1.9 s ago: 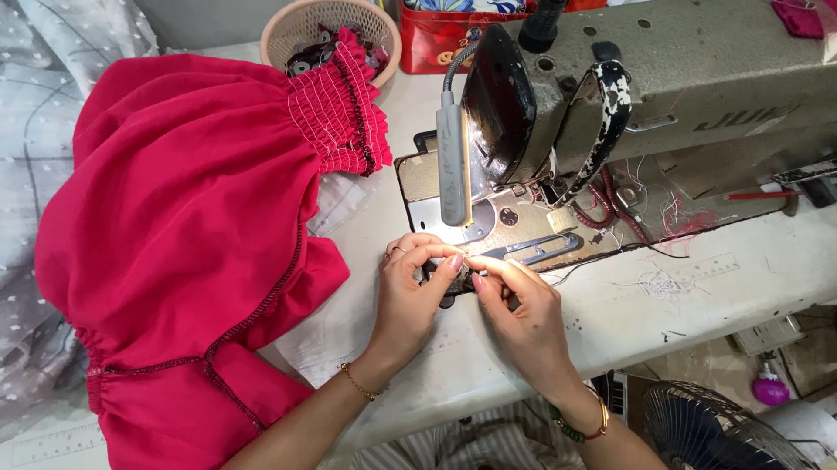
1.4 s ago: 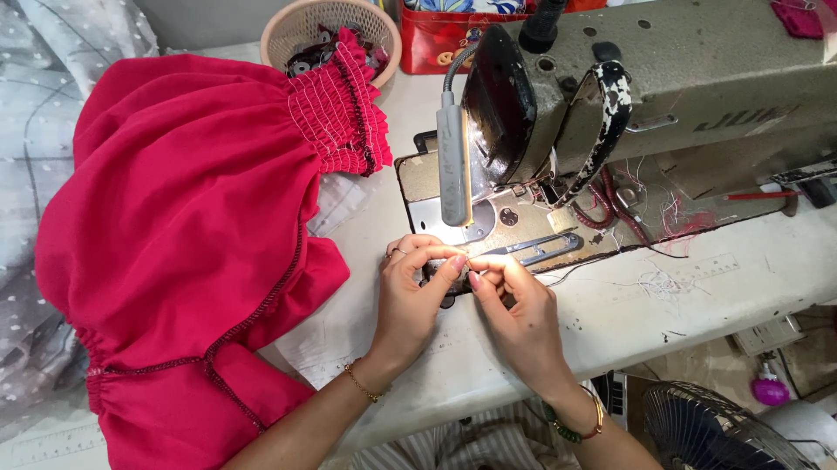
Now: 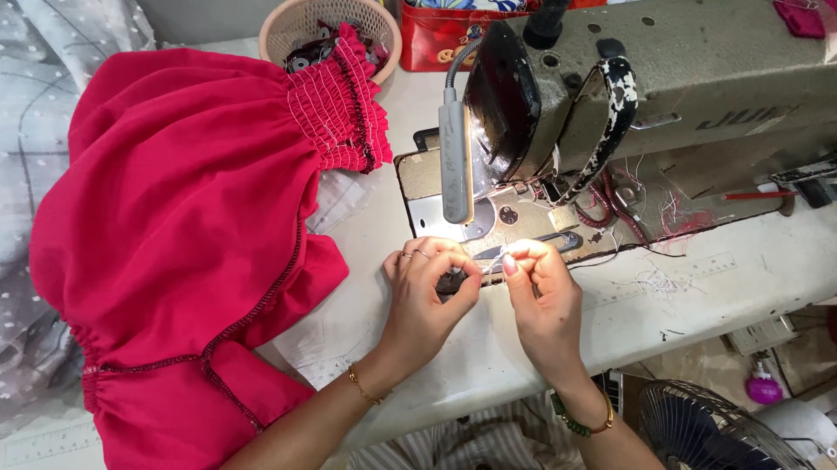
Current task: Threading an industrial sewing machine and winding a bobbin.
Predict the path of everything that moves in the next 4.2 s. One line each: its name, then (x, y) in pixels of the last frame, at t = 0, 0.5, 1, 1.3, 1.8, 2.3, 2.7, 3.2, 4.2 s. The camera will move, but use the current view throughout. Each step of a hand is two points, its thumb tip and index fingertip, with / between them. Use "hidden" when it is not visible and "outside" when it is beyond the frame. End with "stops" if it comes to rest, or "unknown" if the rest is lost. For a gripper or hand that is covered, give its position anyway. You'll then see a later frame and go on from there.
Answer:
left hand: (478, 284)/(471, 279) (477, 278)/(471, 272) (481, 295)/(472, 290) (484, 283)/(477, 264) (473, 279)/(467, 277) (472, 280)/(465, 274) (475, 276)/(474, 265) (480, 282)/(478, 269) (465, 267)/(461, 266)
right hand: (511, 263)/(511, 258) (488, 276)/(490, 271) (507, 267)/(510, 260) (497, 272)/(499, 264) (492, 273)/(495, 265) (497, 274)/(498, 270) (493, 275)/(495, 270) (491, 278)/(493, 269) (498, 282)/(501, 272)

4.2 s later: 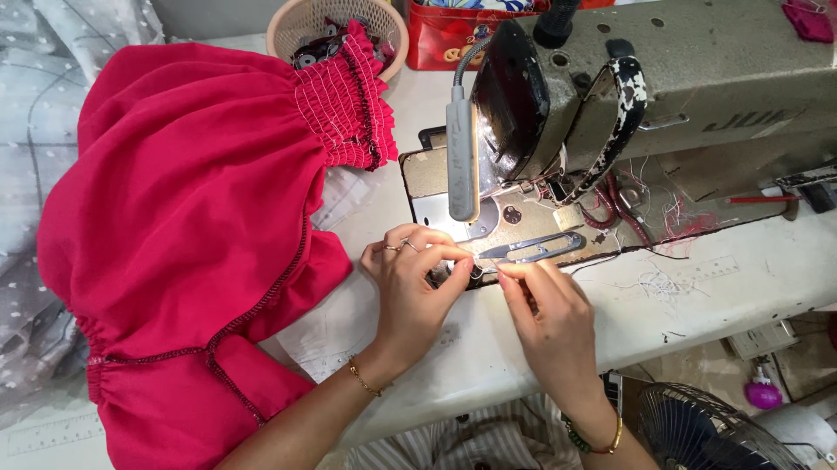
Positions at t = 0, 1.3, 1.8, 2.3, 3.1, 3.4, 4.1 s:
left hand: (470, 265)/(465, 264) (481, 270)/(479, 260) (484, 277)/(481, 273) (478, 268)/(473, 266) (476, 268)/(468, 264) (480, 273)/(476, 267) (475, 272)/(468, 271)
right hand: (503, 280)/(505, 270) (509, 266)/(510, 264) (497, 271)/(501, 262) (495, 273)/(495, 265) (498, 271)/(501, 263) (493, 273)/(495, 263) (515, 273)/(520, 252)

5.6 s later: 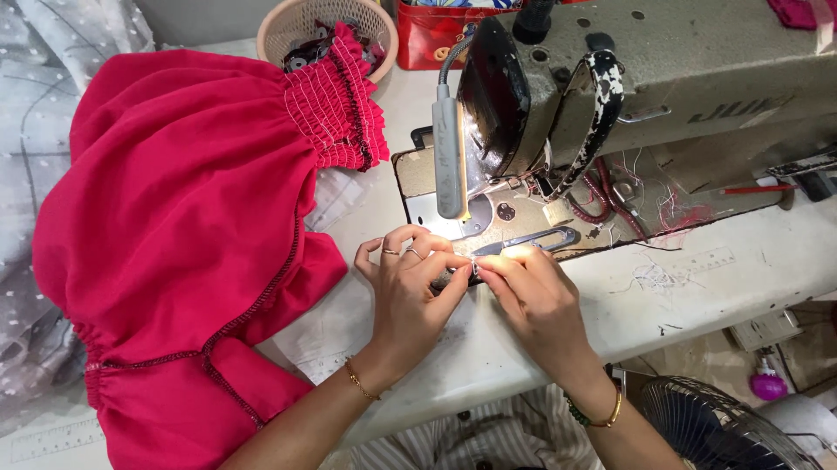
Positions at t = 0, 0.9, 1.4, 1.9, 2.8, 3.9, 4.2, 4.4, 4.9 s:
right hand: (485, 275)/(486, 260) (510, 264)/(514, 258) (488, 279)/(489, 266) (507, 266)/(509, 260) (497, 271)/(501, 268) (491, 269)/(495, 268) (490, 270)/(492, 268) (490, 271)/(493, 269) (502, 268)/(505, 259)

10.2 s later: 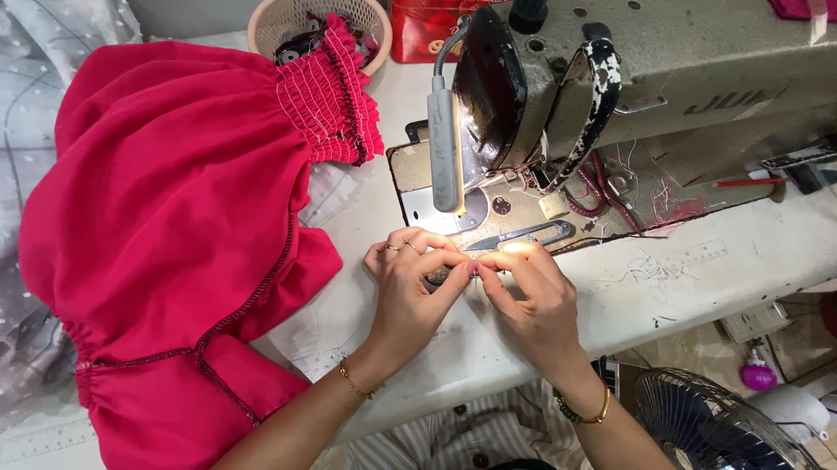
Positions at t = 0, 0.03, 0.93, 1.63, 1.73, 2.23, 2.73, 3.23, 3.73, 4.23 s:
left hand: (471, 273)/(466, 271) (470, 273)/(465, 271) (471, 274)/(473, 266) (471, 276)/(466, 273) (468, 276)/(460, 274) (465, 269)/(461, 247) (469, 273)/(466, 265) (470, 274)/(474, 262) (470, 278)/(468, 264) (468, 274)/(461, 269)

